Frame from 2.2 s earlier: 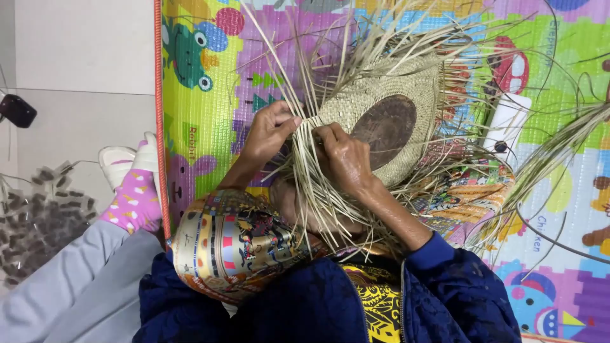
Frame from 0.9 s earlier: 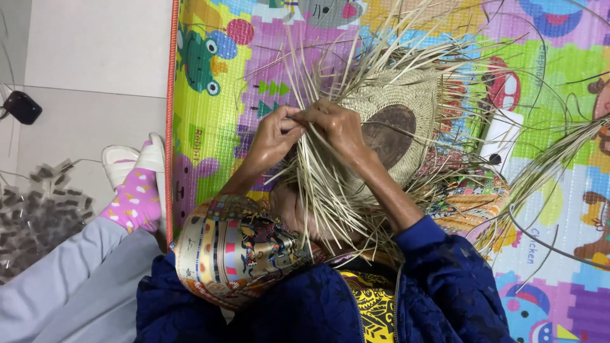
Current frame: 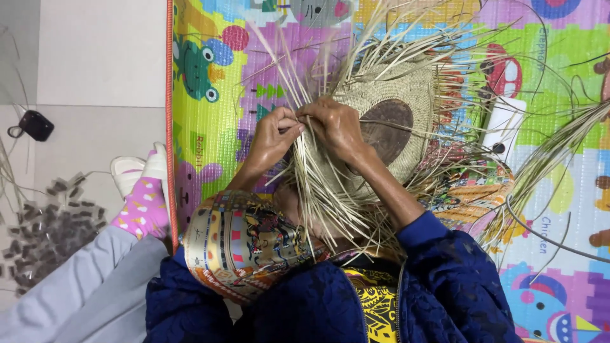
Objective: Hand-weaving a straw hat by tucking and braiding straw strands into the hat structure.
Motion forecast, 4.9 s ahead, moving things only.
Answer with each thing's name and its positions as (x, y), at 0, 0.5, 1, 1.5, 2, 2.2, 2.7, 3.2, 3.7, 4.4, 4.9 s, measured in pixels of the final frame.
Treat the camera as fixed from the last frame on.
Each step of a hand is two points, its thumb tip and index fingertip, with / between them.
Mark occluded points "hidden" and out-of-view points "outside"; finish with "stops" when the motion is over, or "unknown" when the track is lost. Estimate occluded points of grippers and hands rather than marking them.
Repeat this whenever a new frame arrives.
partly woven straw hat: (381, 126) (381, 124) (376, 124) (379, 127) (375, 130) (375, 129) (374, 129) (380, 130) (403, 125) (381, 114) (373, 123)
left hand: (303, 125)/(300, 119) (296, 122)/(298, 121) (304, 120)/(302, 125) (306, 124)/(301, 122) (303, 122)/(295, 131) (304, 120)/(297, 132) (307, 116)/(302, 135) (291, 104)/(299, 112) (326, 120)/(336, 104) (300, 104)/(289, 112) (216, 108)/(206, 106)
right hand: (305, 118)/(302, 114) (306, 135)/(305, 128) (305, 124)/(305, 123) (323, 129)/(328, 124) (306, 149)/(322, 135) (307, 156)/(317, 158) (315, 164)/(323, 164) (326, 170)/(340, 163) (339, 105)/(312, 75) (313, 100)/(309, 97) (514, 82)/(514, 91)

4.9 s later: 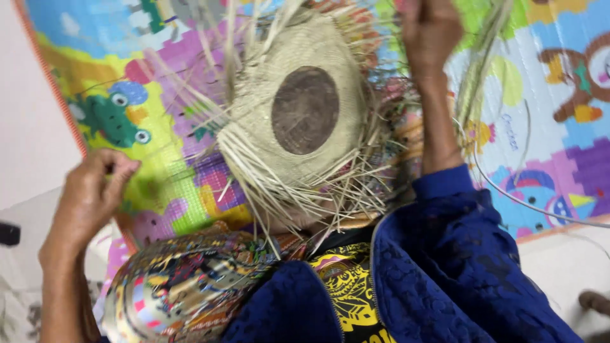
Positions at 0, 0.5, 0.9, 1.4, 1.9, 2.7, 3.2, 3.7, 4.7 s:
partly woven straw hat: (300, 107) (298, 103) (305, 102) (304, 101) (314, 104) (317, 102) (314, 106) (308, 109) (314, 111)
left hand: (132, 169)/(123, 171) (212, 148)/(209, 144) (209, 151)/(215, 147) (176, 130)/(194, 131) (228, 143)/(232, 142) (192, 158)/(200, 153) (218, 145)/(218, 140) (227, 143)/(226, 140) (228, 147)/(230, 143)
right hand: (412, 1)/(417, 11) (228, 130)/(224, 120) (237, 137)/(237, 137) (244, 134)/(234, 136) (242, 130)/(243, 125) (246, 133)/(248, 129) (242, 133)/(247, 129) (261, 107)/(269, 107) (238, 142)/(230, 139)

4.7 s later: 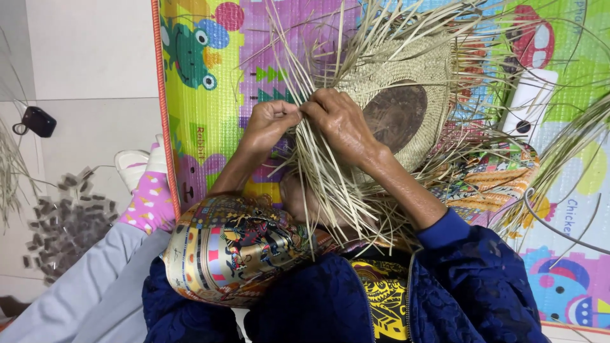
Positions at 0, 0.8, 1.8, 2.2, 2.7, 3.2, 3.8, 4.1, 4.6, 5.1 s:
partly woven straw hat: (389, 113) (388, 112) (387, 111) (390, 111) (389, 112) (386, 111) (388, 110) (389, 112) (391, 112) (378, 107)
left hand: (301, 118)/(303, 113) (299, 118)/(304, 115) (302, 109)/(302, 112) (305, 112)/(305, 117) (300, 108)/(297, 113) (304, 101)/(298, 112) (304, 101)/(298, 114) (304, 102)/(295, 113) (308, 103)/(296, 112) (303, 101)/(292, 110)
right hand: (309, 116)/(305, 110) (309, 130)/(309, 127) (314, 127)/(311, 119) (305, 99)/(301, 96) (316, 118)/(326, 120) (306, 127)/(317, 130) (376, 158)/(379, 169) (394, 183)/(398, 196) (411, 202)/(409, 214) (419, 191)/(424, 203)

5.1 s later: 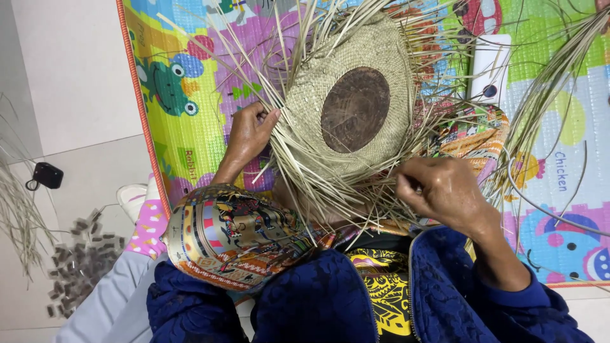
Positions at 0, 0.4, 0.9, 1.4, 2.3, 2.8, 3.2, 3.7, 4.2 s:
partly woven straw hat: (350, 105) (349, 104) (348, 106) (349, 109) (361, 113) (364, 114) stops
left hand: (279, 112)/(271, 122) (278, 115)/(273, 119) (275, 112)/(268, 121) (288, 113)/(272, 130) (285, 128)/(285, 130) (295, 123)/(295, 121) (294, 122)/(289, 120) (292, 120)/(283, 118) (295, 109)/(295, 110)
right hand: (395, 174)/(403, 186) (418, 136)/(430, 157) (458, 137)/(452, 144) (316, 127)/(312, 117) (312, 136)/(305, 124) (306, 140)/(302, 125) (305, 128)/(299, 114) (290, 130)/(291, 125) (209, 199)/(194, 202)

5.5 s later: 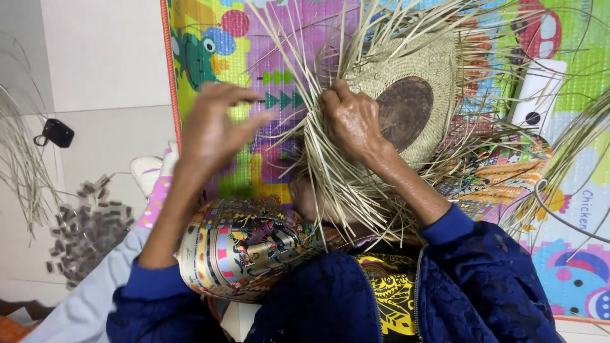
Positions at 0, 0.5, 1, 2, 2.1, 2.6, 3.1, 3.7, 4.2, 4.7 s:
left hand: (262, 116)/(256, 102) (286, 135)/(281, 115) (217, 129)/(218, 127) (223, 97)/(226, 96) (285, 108)/(279, 101) (297, 107)/(295, 105) (299, 112)/(301, 113) (299, 114)/(300, 113) (303, 117)/(307, 114) (309, 112)/(312, 104)
right hand: (325, 98)/(326, 99) (326, 97)/(327, 98) (327, 95)/(328, 97) (318, 103)/(319, 102) (322, 101)/(321, 97) (334, 128)/(340, 123) (325, 116)/(322, 114) (320, 110)/(318, 110) stops

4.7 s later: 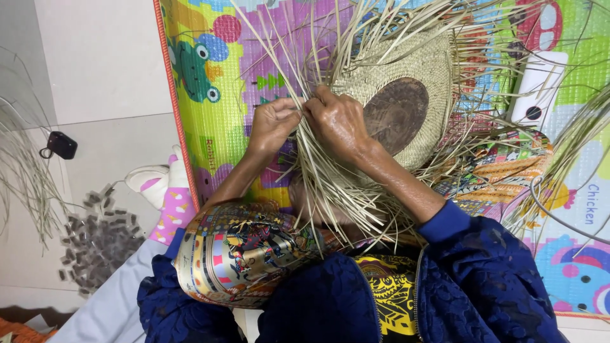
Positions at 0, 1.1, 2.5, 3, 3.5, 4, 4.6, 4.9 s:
left hand: (301, 114)/(304, 105) (301, 114)/(296, 103) (295, 115)/(295, 105) (299, 109)/(298, 102) (301, 111)/(293, 90) (305, 113)/(303, 95) (302, 112)/(297, 110) (303, 112)/(297, 109)
right hand: (311, 109)/(312, 110) (319, 127)/(317, 121) (296, 98)/(298, 90) (311, 125)/(307, 123) (315, 110)/(315, 106) (301, 105)/(300, 105) (327, 120)/(324, 108) (323, 114)/(323, 105)

